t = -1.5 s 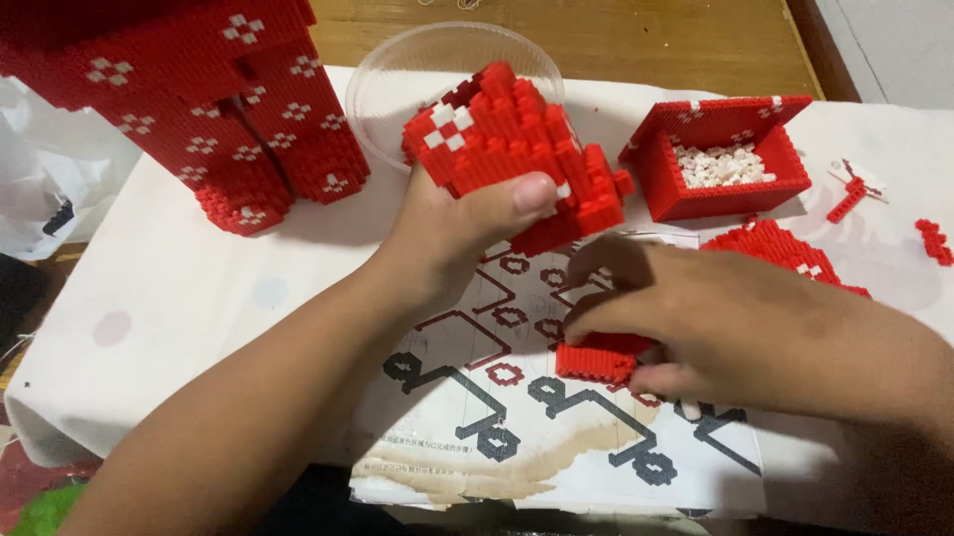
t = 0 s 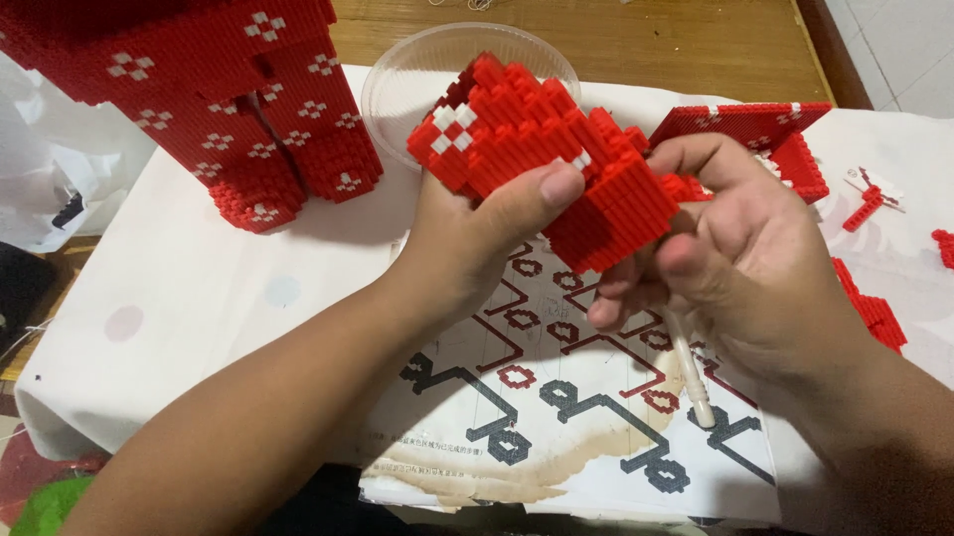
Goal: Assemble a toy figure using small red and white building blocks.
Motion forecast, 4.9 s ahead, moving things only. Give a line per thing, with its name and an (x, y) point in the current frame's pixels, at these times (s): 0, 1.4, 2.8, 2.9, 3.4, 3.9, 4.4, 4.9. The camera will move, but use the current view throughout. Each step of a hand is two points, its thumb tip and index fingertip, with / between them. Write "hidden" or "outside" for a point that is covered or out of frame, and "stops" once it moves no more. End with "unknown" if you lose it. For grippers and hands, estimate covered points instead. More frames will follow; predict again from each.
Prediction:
hollow red block arm section with white flower: (529, 153) (544, 167) (525, 204) (523, 204) (534, 208) (537, 189) (546, 248) (539, 233)
hollow red block arm section with white flower: (865, 310) (865, 310) (777, 234) (762, 232) (737, 220) (703, 207) (764, 167) (753, 166)
left hand: (580, 176)/(596, 152) (602, 197)/(610, 165) (455, 93)/(589, 179) (455, 96)/(589, 182) (471, 100)/(589, 166) (481, 92)/(588, 152) (491, 125)/(640, 195) (472, 105)/(610, 201)
right hand: (680, 256)/(650, 174) (665, 256)/(665, 184) (813, 217)/(737, 133) (844, 204)/(719, 118) (804, 203)/(671, 153) (780, 121)/(670, 122) (915, 64)/(733, 93) (879, 93)/(761, 76)

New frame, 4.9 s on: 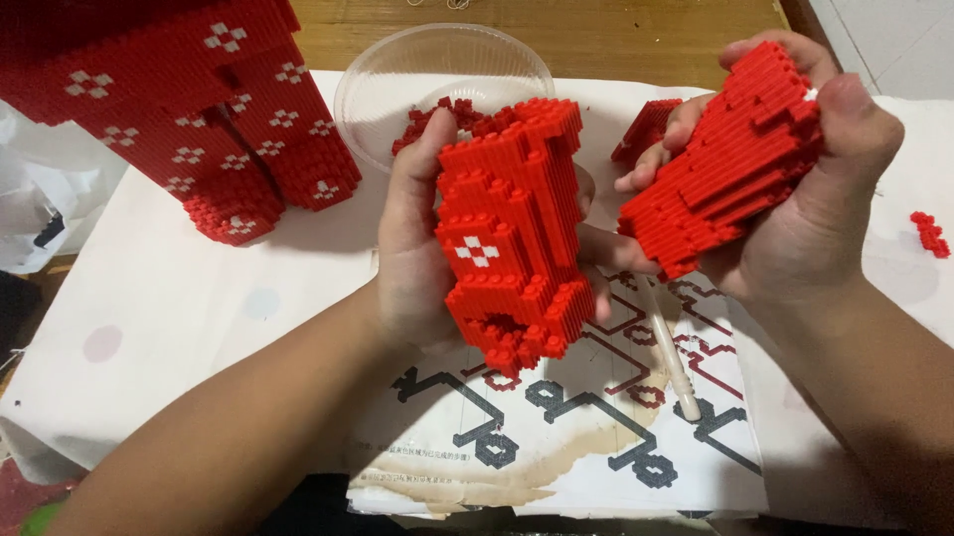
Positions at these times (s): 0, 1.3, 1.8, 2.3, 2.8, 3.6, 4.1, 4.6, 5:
hollow red block arm section with white flower: (511, 238) (528, 254) (526, 246) (503, 235) (523, 214) (523, 236) (541, 235) (544, 216) (549, 233)
hollow red block arm section with white flower: (723, 161) (782, 157) (779, 159) (756, 168) (755, 124) (732, 138) (724, 145) (683, 224) (670, 236)
left hand: (437, 111)/(580, 204) (454, 136)/(603, 198) (454, 119)/(596, 153) (425, 131)/(544, 150) (461, 108)/(587, 131) (455, 127)/(564, 170) (483, 117)/(610, 134) (496, 110)/(587, 150) (504, 127)/(598, 165)
right hand: (841, 84)/(729, 70) (920, 53)/(756, 51) (933, 83)/(785, 60) (902, 112)/(768, 74) (883, 34)/(777, 45) (818, 66)/(779, 53) (819, 70)/(768, 56) (724, 124)/(668, 119) (699, 124)/(647, 141)

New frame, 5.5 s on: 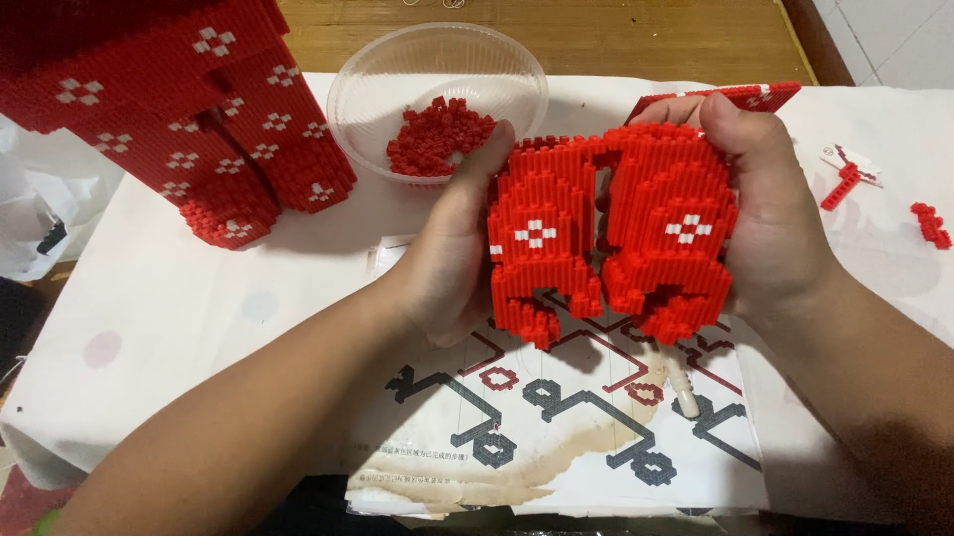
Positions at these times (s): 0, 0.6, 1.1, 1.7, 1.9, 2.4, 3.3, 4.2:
hollow red block arm section with white flower: (544, 235) (546, 238) (550, 192) (550, 225) (549, 225) (545, 220) (530, 198) (553, 247)
hollow red block arm section with white flower: (668, 231) (671, 226) (681, 208) hidden hidden hidden hidden hidden
left hand: (501, 128)/(596, 172) (549, 163)/(599, 189) (586, 238)/(571, 163) (618, 314)/(589, 198) (618, 328)/(587, 193) (617, 325)/(592, 187) (608, 282)/(531, 158) (502, 298)/(591, 196)
right hand: (713, 106)/(643, 134) (719, 107)/(646, 122) (731, 150)/(668, 101) (837, 191)/(681, 111) (844, 179)/(667, 99) (882, 195)/(669, 123) (664, 254)/(709, 109) (873, 230)/(667, 189)

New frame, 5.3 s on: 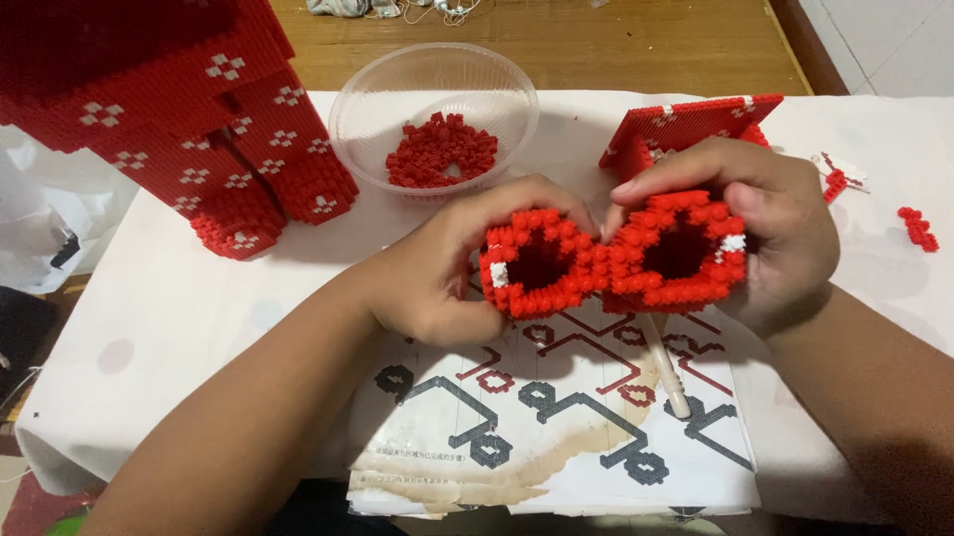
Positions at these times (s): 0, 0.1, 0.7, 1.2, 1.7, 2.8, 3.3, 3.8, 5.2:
hollow red block arm section with white flower: (541, 264) (540, 263) (536, 262) (548, 265) (545, 246) (602, 251) (559, 259) (558, 276) (559, 259)
hollow red block arm section with white flower: hidden hidden hidden (694, 242) (796, 285) (787, 263) stops
thin strip of red blocks: (832, 188) (832, 188) (832, 188) hidden hidden (798, 197) (839, 182) (623, 208) (614, 190)
left hand: (493, 314)/(582, 220) (496, 311)/(581, 227) (493, 314)/(583, 229) (501, 319)/(583, 241) (544, 329)/(577, 234) (621, 328)/(635, 225) (562, 327)/(594, 229) (544, 350)/(591, 271) (545, 339)/(606, 231)
right hand: (722, 190)/(626, 196) (716, 194)/(622, 200) (701, 193)/(615, 199) (700, 163)/(637, 204) (690, 236)/(777, 259) (785, 180)/(836, 184) (833, 154)/(829, 153) (636, 220)/(630, 184) (620, 205)/(613, 177)

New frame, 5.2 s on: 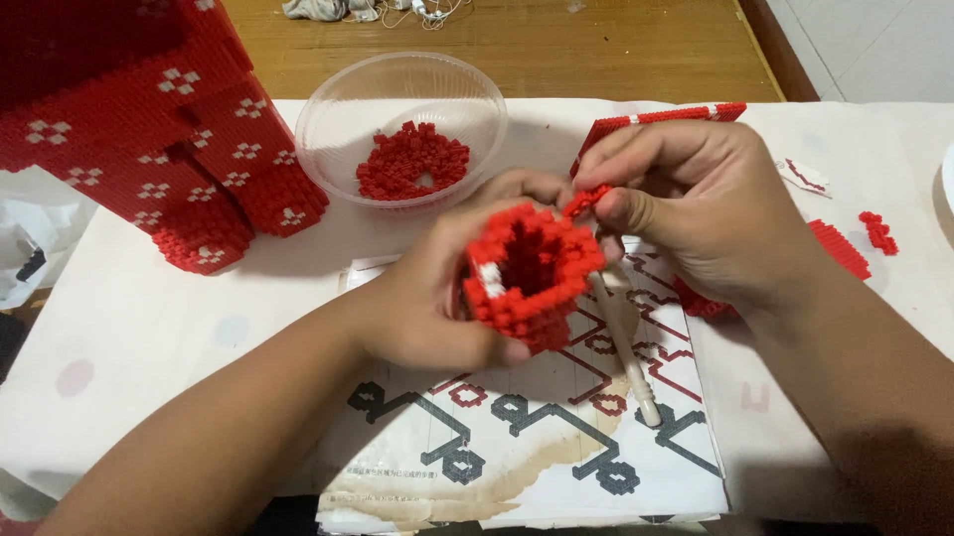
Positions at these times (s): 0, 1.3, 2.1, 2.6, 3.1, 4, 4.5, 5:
hollow red block arm section with white flower: (532, 272) (517, 278) (517, 278) (517, 278) (517, 278) (532, 228) (510, 214) (551, 239)
thin strip of red blocks: (586, 201) (612, 208) (583, 216) (623, 170) (592, 240) (634, 290) (634, 290) hidden
tiny red block: hidden hidden hidden (565, 202) (571, 240) (627, 241) (667, 229) (585, 299)
left hand: (521, 352)/(580, 240) (543, 223)/(539, 185) (562, 241)/(559, 216) (556, 227)/(554, 197) (571, 264)/(532, 193) (565, 286)/(518, 114) (576, 286)/(522, 135) (577, 292)/(543, 187)
right hand: (593, 214)/(587, 186) (661, 195)/(650, 168) (578, 219)/(603, 210) (630, 159)/(636, 153) (591, 253)/(592, 235) (626, 232)/(631, 230) (676, 233)/(659, 192) (577, 337)/(580, 309)

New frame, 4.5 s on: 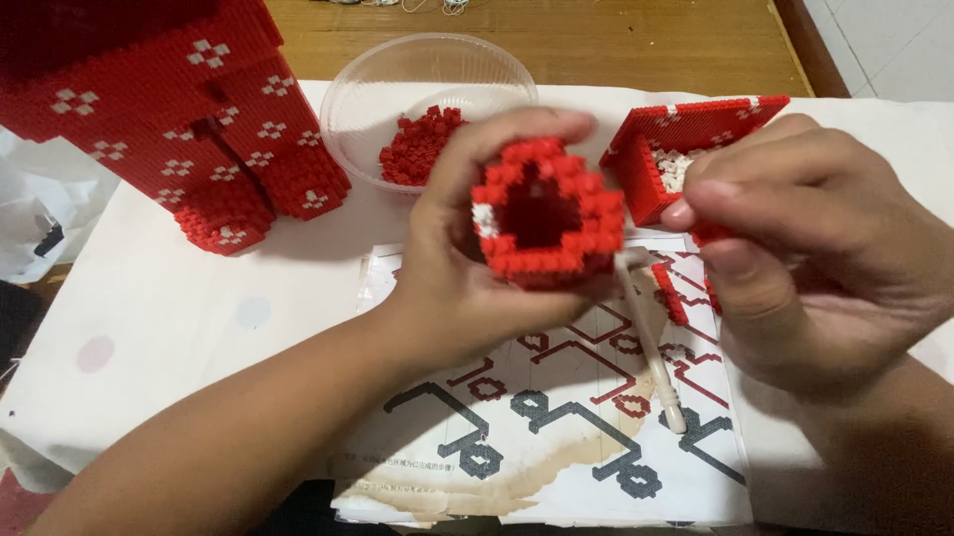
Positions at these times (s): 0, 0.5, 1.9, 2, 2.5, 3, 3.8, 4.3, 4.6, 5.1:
hollow red block arm section with white flower: (547, 211) (585, 239) (560, 243) (558, 247) (552, 261) (552, 266) (557, 274) stops
tiny red block: (711, 234) (616, 303) (571, 296) (570, 293) (564, 309) (568, 315) (571, 322) (572, 313) (574, 315) (579, 316)
left hand: (608, 289)/(563, 128) (607, 294)/(578, 183) (613, 315)/(579, 190) (610, 320)/(577, 203) (611, 331)/(587, 228) (612, 333)/(584, 229) (617, 341)/(586, 239) (611, 331)/(586, 238) (615, 332)/(586, 235) (620, 333)/(586, 235)
right hand: (722, 238)/(704, 194) (606, 341)/(610, 313) (579, 322)/(583, 311) (580, 327)/(580, 309) (573, 315)/(581, 324) (577, 327)/(582, 330) (586, 327)/(600, 345) (587, 317)/(593, 334) (590, 312)/(605, 342) (592, 317)/(604, 336)

